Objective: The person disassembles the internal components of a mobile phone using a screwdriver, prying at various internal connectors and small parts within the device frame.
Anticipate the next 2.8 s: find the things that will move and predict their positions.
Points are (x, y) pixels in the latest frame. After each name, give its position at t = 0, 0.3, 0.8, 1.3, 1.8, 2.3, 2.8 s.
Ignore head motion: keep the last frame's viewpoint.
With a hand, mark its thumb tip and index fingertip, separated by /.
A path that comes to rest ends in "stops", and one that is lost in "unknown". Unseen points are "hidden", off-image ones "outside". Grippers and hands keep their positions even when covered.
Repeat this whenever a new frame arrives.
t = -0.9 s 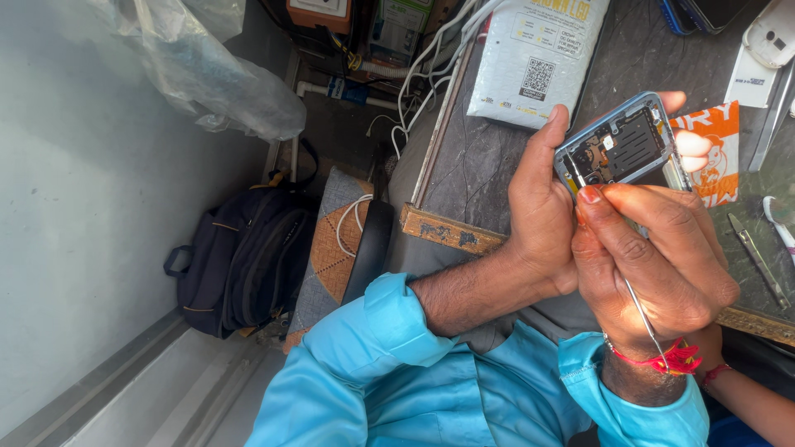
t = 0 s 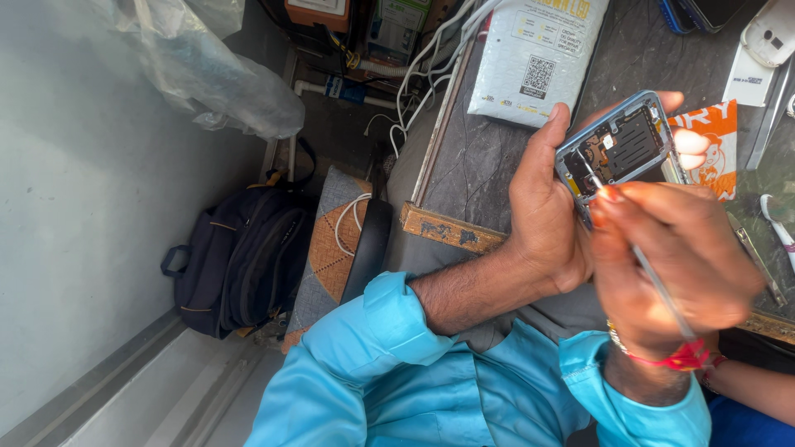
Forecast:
opened blue-framed smartphone: (627, 174) (635, 189) (640, 201) (635, 204) (635, 203) (629, 191) (627, 199)
thin metal pry tool: (638, 253) (664, 191) (626, 174) (630, 172) (676, 159) (742, 151) (665, 176)
left hand: (560, 127)/(666, 123) (547, 112)/(657, 124) (552, 110)/(637, 111) (554, 105)/(632, 102) (558, 107)/(660, 113) (546, 98)/(668, 111) (539, 105)/(638, 119)
right hand: (600, 203)/(615, 189) (614, 162)/(615, 153) (590, 181)/(586, 143) (605, 189)/(589, 142) (631, 144)/(628, 128) (638, 279)/(638, 258) (616, 163)/(620, 142)

